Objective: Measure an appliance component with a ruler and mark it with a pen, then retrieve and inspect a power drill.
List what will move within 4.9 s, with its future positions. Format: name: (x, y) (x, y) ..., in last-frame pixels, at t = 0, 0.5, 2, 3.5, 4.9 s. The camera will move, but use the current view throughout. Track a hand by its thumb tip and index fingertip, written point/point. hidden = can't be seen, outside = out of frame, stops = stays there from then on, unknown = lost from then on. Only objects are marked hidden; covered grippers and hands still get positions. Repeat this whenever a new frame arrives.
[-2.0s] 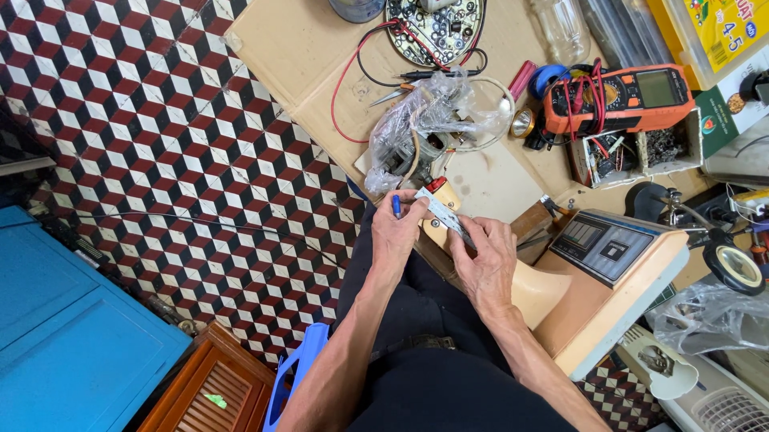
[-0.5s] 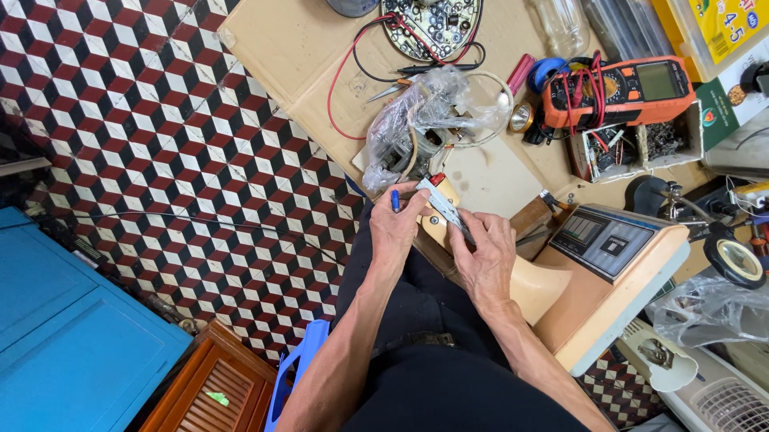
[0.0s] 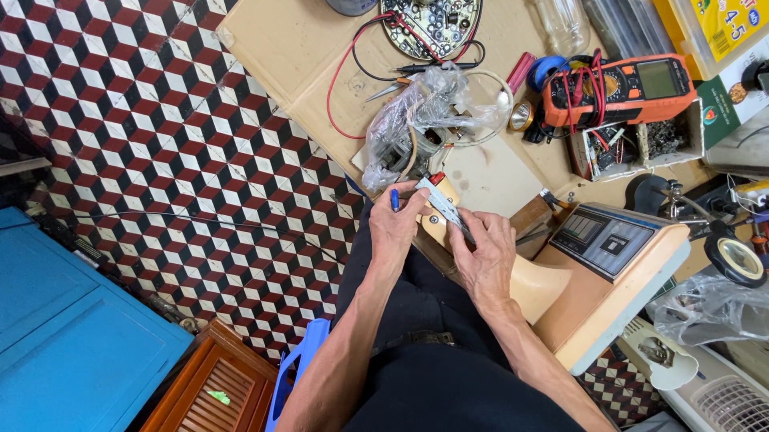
short metal ruler: (441, 204) (441, 203) (533, 163) stops
blue and white marker pen: (394, 199) (394, 200) (411, 237) (484, 264) (515, 254)
left hand: (424, 191)/(420, 186) (424, 191)/(420, 185) (412, 216)/(434, 212) (451, 294)/(446, 284) (360, 240)/(374, 239)
right hand: (453, 227)/(460, 210) (452, 227)/(460, 210) (428, 270)/(432, 243) (474, 266)/(467, 282) (484, 242)/(484, 234)

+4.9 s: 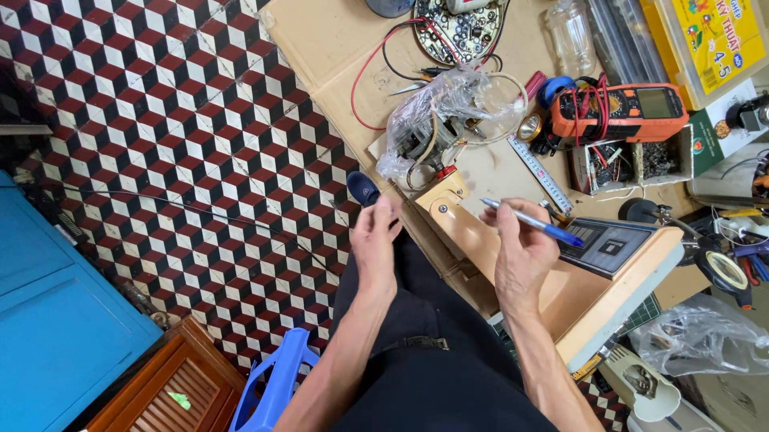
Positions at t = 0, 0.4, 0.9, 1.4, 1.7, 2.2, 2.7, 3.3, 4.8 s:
blue and white marker pen: (533, 222) (504, 191) (500, 194) stops
left hand: (385, 202)/(396, 206) (459, 226)/(453, 225) stops
right hand: (505, 209)/(505, 203) (481, 186)/(487, 181) (476, 188)/(481, 183) stops

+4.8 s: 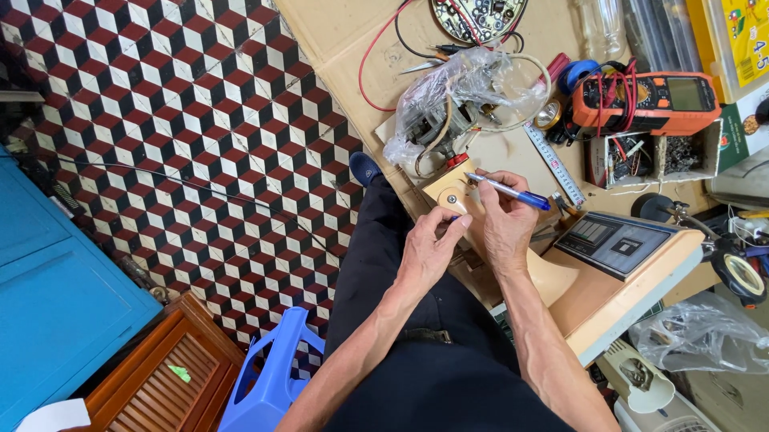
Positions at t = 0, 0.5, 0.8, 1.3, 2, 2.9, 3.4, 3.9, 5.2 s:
blue and white marker pen: (509, 191) (509, 191) (509, 191) (509, 190) (509, 189) (509, 189) (512, 193) (535, 279) (585, 367)
left hand: (467, 222)/(458, 221) (467, 222)/(458, 221) (467, 222)/(459, 222) (467, 222)/(458, 222) (467, 222)/(458, 221) (467, 222)/(459, 221) (468, 224)/(459, 223) (454, 236)/(460, 224) (566, 280)/(561, 276)
right hand: (483, 183)/(490, 177) (485, 184)/(492, 177) (484, 183)/(490, 177) (485, 183)/(491, 178) (484, 182)/(490, 177) (485, 182)/(490, 176) (488, 186)/(494, 180) (509, 271)/(517, 261) (569, 323)/(582, 321)

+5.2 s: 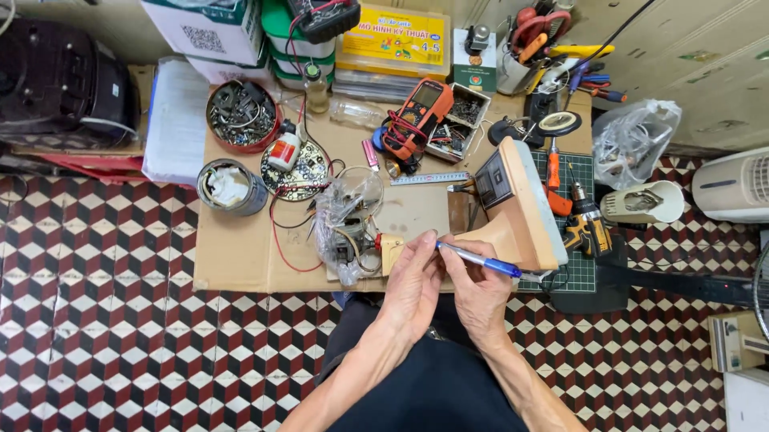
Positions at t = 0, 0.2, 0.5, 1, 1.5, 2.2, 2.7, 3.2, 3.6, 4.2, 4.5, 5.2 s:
short metal ruler: (429, 179) (429, 179) (429, 179) (429, 179) (429, 179) (418, 191) (417, 210) (411, 235) (401, 237) (399, 256) stops
blue and white marker pen: (478, 258) (483, 242) (492, 144) (576, 28) (591, 34) hidden hidden hidden hidden hidden hidden hidden
left hand: (425, 239)/(430, 238) (431, 225)/(435, 222) (417, 168)/(422, 166) (393, 205)/(389, 207) (365, 194)/(366, 193) (344, 279)/(348, 274) (356, 270)/(345, 258) (395, 275)/(315, 258) (396, 256)/(319, 258) (383, 265)/(322, 255) (384, 263)/(322, 255) (389, 261)/(323, 255)
right hand: (446, 253)/(451, 245) (449, 234)/(455, 227) (519, 140)/(517, 137) (550, 33)/(554, 25) (545, 48)/(556, 37) (435, 181)/(430, 175) (440, 219)/(436, 213) (421, 249)/(418, 233) (413, 248)/(413, 233) (411, 266)/(409, 247) (411, 265)/(408, 245) (417, 263)/(411, 243)

